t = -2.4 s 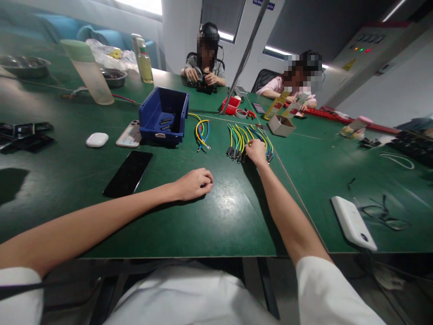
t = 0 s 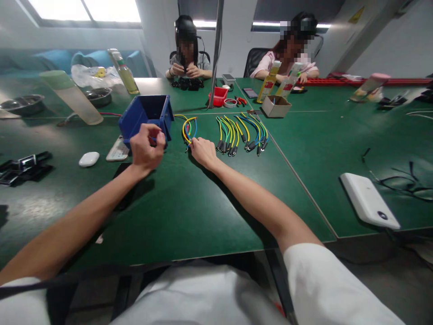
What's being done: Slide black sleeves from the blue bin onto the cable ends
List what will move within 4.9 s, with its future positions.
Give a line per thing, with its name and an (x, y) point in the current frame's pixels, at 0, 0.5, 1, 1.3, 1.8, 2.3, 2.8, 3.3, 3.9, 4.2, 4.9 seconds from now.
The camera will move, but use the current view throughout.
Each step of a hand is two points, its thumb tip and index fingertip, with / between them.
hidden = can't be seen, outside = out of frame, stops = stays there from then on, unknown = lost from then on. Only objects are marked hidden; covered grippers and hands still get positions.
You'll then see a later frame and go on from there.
black sleeve: hidden hidden hidden hidden hidden hidden (155, 122) (153, 120) (167, 138) (176, 148) (185, 166)

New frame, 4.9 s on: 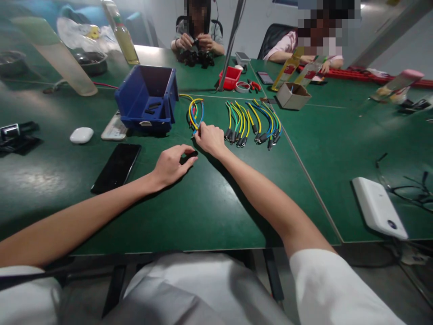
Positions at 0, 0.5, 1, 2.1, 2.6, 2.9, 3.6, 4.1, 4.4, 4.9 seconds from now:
yellow-green cable with ring terminal: (190, 113) (190, 113) (188, 113) (208, 93) (222, 82) (246, 82) (256, 108) (256, 109) (259, 108) (257, 114)
right hand: (198, 132)/(202, 132) (196, 133)/(202, 133) (198, 130)/(202, 132) (209, 116)/(212, 118) (213, 127)/(215, 127) (216, 136)/(217, 139) (220, 146)/(224, 147) (219, 147)/(222, 149) (218, 148)/(221, 149) (215, 150)/(223, 148)

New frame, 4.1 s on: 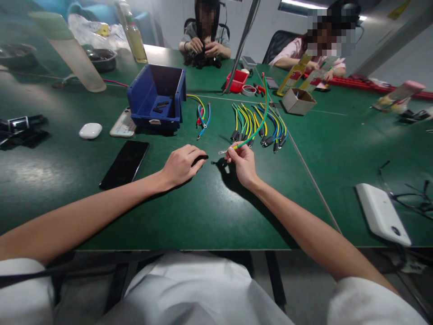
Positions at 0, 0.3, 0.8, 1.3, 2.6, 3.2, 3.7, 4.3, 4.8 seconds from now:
yellow-green cable with ring terminal: (266, 112) (268, 111) (266, 118) (270, 118) stops
right hand: (229, 148)/(231, 150) (227, 149)/(230, 150) (225, 151)/(232, 149) (223, 153)/(231, 150) (219, 158)/(226, 155) (218, 158)/(225, 156) (218, 159)/(225, 157) stops

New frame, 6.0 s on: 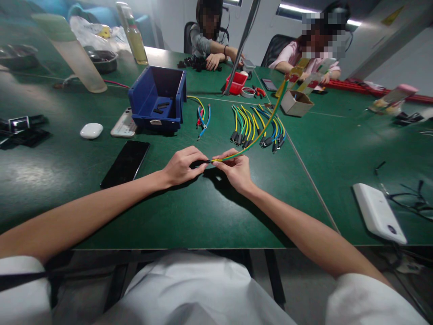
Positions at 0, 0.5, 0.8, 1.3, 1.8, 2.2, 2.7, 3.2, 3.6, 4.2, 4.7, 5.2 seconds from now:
yellow-green cable with ring terminal: (272, 118) (273, 119) (272, 120) (265, 121) (262, 121) (270, 119) (269, 117) (266, 120) (265, 119) (266, 127) (267, 130) (267, 130)
right hand: (213, 163)/(221, 160) (211, 165)/(219, 162) (211, 165)/(219, 162) (210, 167)/(215, 163) (220, 156)/(226, 156) (220, 156)/(228, 156) (220, 156)/(227, 156) (219, 156)/(227, 156) (219, 156)/(226, 157) (225, 153)/(230, 154) stops

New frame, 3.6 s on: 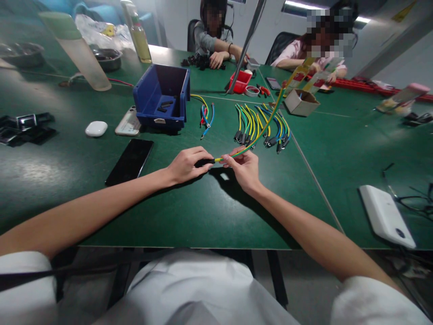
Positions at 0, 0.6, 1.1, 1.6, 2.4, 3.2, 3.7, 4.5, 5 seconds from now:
yellow-green cable with ring terminal: (272, 118) (272, 126) stops
black sleeve: (205, 162) (209, 155) (210, 156) (211, 157) (212, 158) stops

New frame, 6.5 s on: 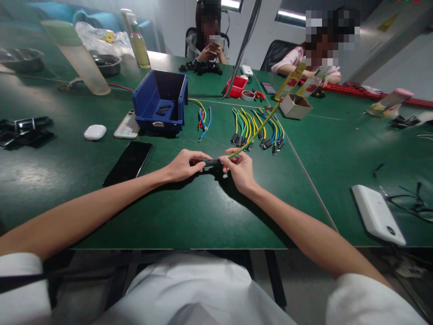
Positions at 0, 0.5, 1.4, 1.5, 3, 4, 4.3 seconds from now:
yellow-green cable with ring terminal: (262, 125) (257, 122) (250, 120) (251, 118) (258, 106) (274, 106) (280, 109)
black sleeve: (212, 163) (216, 163) (218, 165) (218, 165) (239, 152) (266, 146) (272, 146)
left hand: (206, 165)/(212, 161) (210, 164)/(215, 161) (215, 170)/(219, 164) (215, 170)/(218, 166) (207, 162)/(209, 163) stops
right hand: (221, 158)/(227, 153) (224, 154)/(237, 140) (223, 155)/(245, 133) (222, 156)/(245, 133) (244, 143)/(255, 126) (268, 136)/(277, 128) (275, 137)/(283, 129)

